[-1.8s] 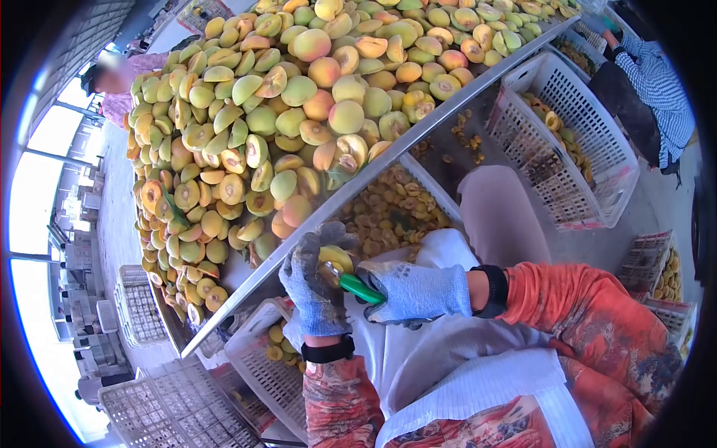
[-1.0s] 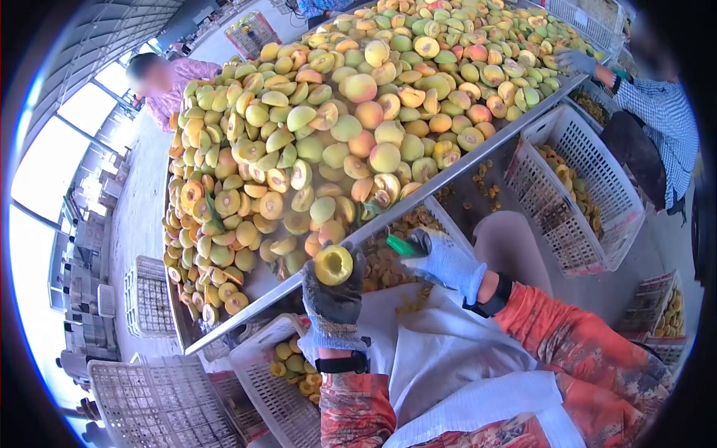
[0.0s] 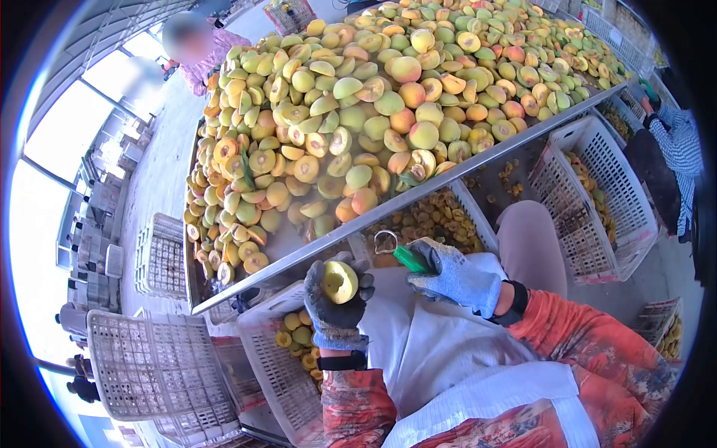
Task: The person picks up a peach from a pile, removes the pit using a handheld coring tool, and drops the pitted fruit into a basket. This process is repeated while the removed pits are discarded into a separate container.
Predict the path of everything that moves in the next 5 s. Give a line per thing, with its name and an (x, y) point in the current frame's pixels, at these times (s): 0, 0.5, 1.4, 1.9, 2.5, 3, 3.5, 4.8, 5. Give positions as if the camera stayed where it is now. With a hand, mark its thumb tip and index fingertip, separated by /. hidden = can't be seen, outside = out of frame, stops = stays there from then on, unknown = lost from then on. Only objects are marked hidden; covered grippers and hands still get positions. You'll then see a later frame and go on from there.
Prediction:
green-handled coring tool: (408, 259) (423, 250) (420, 259) (412, 295) (408, 287) (399, 314) (405, 305) (415, 222) (414, 243)
yellow peach half: (315, 208) (315, 208) (348, 246) (384, 286) (388, 276) (378, 291) (392, 269) (394, 222) (385, 254)
left hand: (312, 266)/(342, 259) (272, 249)/(273, 253) (334, 240)/(336, 221) (355, 269)/(382, 249) (371, 262)/(370, 248) (365, 269)/(368, 256) (394, 257)/(393, 244) (363, 213)/(382, 198) (365, 232)/(384, 224)
right hand: (412, 282)/(409, 254) (425, 270)/(424, 251) (431, 278)/(431, 253) (426, 314)/(431, 294) (420, 308)/(416, 274) (407, 350)/(406, 321) (410, 340)/(403, 322) (416, 240)/(412, 233) (416, 265)/(415, 236)

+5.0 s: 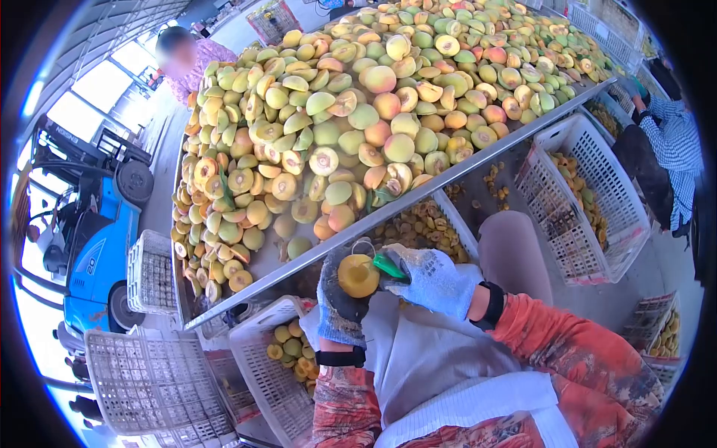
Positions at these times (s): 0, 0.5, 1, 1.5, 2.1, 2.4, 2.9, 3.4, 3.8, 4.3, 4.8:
green-handled coring tool: (385, 264) (353, 313) (394, 254) (386, 254) (366, 314) (376, 303) (376, 311) (367, 304) (369, 283) (380, 277) (386, 268)
yellow peach half: (357, 276) (338, 293) hidden hidden hidden hidden hidden hidden hidden hidden hidden
green-skinned peach half: (338, 192) (338, 192) (338, 192) (319, 243) (338, 309) (353, 299) (350, 294) (345, 281) (346, 260) (361, 254) (373, 240)
left hand: (336, 256)/(356, 245) (316, 288)/(325, 271) (308, 238)/(286, 218) (311, 234)/(317, 220) (332, 299)/(332, 276) (352, 292)/(342, 277) (337, 268)/(340, 257) (327, 261)/(334, 253) (320, 246)/(329, 239) (341, 230)/(353, 225) (374, 227)/(372, 220)
right hand: (388, 287)/(387, 257) (371, 323)/(363, 301) (396, 270)/(398, 246) (392, 272)/(395, 250) (369, 332)/(375, 310) (390, 317)/(381, 295) (379, 347)/(367, 320) (372, 334)/(373, 329) (369, 313)/(363, 305) (391, 311)/(384, 304) (391, 293)/(387, 293)

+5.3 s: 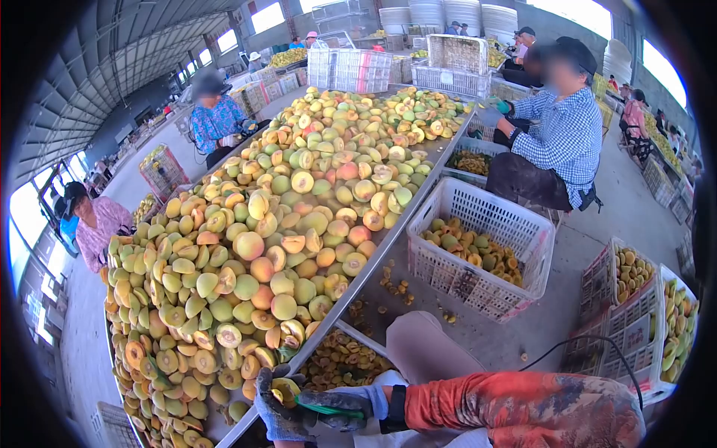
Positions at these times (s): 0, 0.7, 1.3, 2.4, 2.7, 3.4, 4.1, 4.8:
green-handled coring tool: (316, 407) (290, 391) (316, 411) (283, 432) outside outside outside outside
green-skinned peach half: (285, 391) (267, 391) hidden hidden hidden hidden hidden hidden
yellow peach half: (229, 335) (229, 335) (229, 335) (252, 432) outside outside outside outside
left hand: (261, 376)/(278, 375) (242, 386)/(254, 366) outside (226, 433)/(232, 409) outside/(251, 440) outside outside/(234, 445) outside/(242, 447)
right hand: (305, 397)/(312, 424) (300, 399)/(294, 380) (321, 426)/(313, 409) (295, 443)/(293, 422) outside outside outside/(293, 447) outside

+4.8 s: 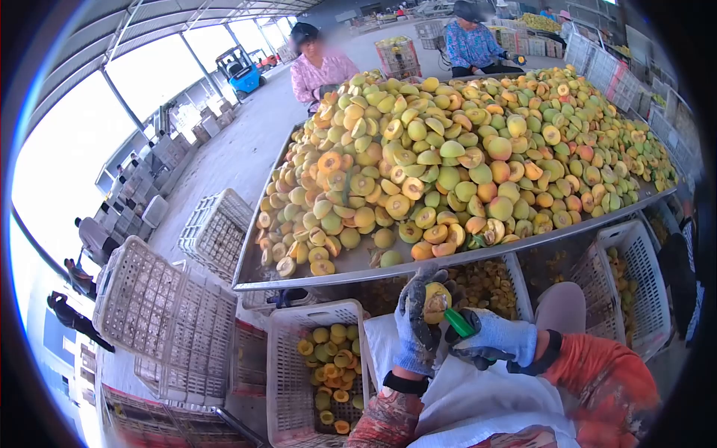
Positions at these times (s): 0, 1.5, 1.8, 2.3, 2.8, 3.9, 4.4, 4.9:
green-handled coring tool: (457, 321) (456, 330) (458, 325) (470, 315) (491, 287) (488, 277) (468, 294) (476, 293)
yellow peach half: (435, 302) hidden hidden (460, 287) (476, 268) (476, 290) (463, 278) (400, 299)
left hand: (432, 286)/(433, 269) (438, 296)/(434, 274) (438, 287)/(434, 267) (455, 276)/(457, 261) (467, 255)/(471, 251) (472, 265)/(470, 263) (441, 256)/(458, 255) (388, 281)/(390, 279)
right hand: (453, 348)/(448, 332) (453, 361)/(447, 344) (455, 354)/(444, 339) (470, 341)/(461, 329) (489, 308)/(475, 300) (493, 292)/(500, 270) (486, 306)/(482, 281) (474, 312)/(475, 290)

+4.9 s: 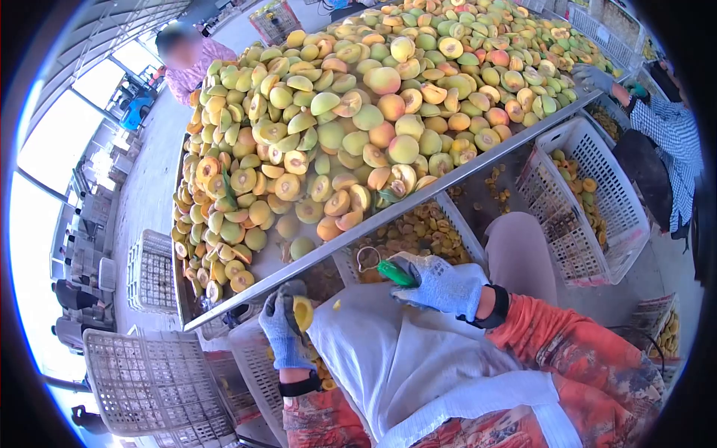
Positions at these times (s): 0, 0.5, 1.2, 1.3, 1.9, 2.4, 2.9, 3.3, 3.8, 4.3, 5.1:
green-handled coring tool: (392, 272) (424, 249) (424, 249) (421, 244) (376, 291) (380, 321) (390, 298) (389, 326) (399, 282) (421, 240) (369, 272)
orange peach half: (350, 220) (352, 217) (356, 214) (358, 212) (350, 283) (357, 309) (359, 293) (367, 299) (378, 254) hidden hidden
yellow peach half: hidden hidden hidden hidden (339, 199) (339, 199) (339, 199) (339, 199) (339, 199) (339, 199) (333, 259)
left hand: (288, 290)/(292, 284) (359, 210)/(341, 206) (358, 219)/(344, 201) (361, 217)/(348, 199) (321, 268)/(343, 252) (359, 298)/(343, 282) (335, 280)/(351, 265) (356, 288)/(354, 270) (366, 231)/(377, 224) (277, 286)/(267, 271) (317, 252)/(328, 239)
right hand: (396, 297)/(391, 269) (428, 259)/(433, 248) (424, 265)/(427, 238) (424, 263)/(426, 236) (379, 312)/(385, 283) (380, 339)/(386, 334) (399, 316)/(402, 293) (400, 360)/(388, 353) (411, 305)/(398, 310) (414, 258)/(422, 245) (378, 288)/(382, 266)

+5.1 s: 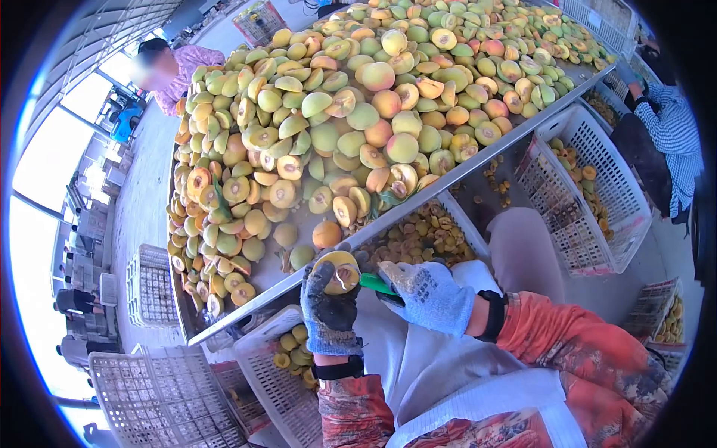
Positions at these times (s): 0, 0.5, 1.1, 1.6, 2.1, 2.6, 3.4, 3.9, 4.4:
green-handled coring tool: (375, 283) (392, 324) (404, 316) (401, 333) (404, 295) (406, 311) (411, 325) (422, 317) (439, 303)
yellow peach half: (337, 272) (362, 325) (366, 324) (366, 331) (379, 308) (378, 311) (388, 323) (391, 310) (351, 288)
left hand: (319, 266)/(329, 250) (353, 319)/(346, 299) (334, 315)/(350, 283) (338, 327)/(341, 292) (380, 302)/(377, 281) (352, 296)/(369, 276) (366, 320)/(365, 297) (369, 291)/(382, 271) (327, 272)/(350, 250)
right hand: (387, 299)/(389, 276) (410, 336)/(399, 312) (424, 323)/(409, 296) (406, 365)/(402, 339) (398, 318)/(397, 299) (409, 329)/(422, 307) (407, 344)/(405, 352) (422, 322)/(425, 339) (440, 319)/(449, 303)

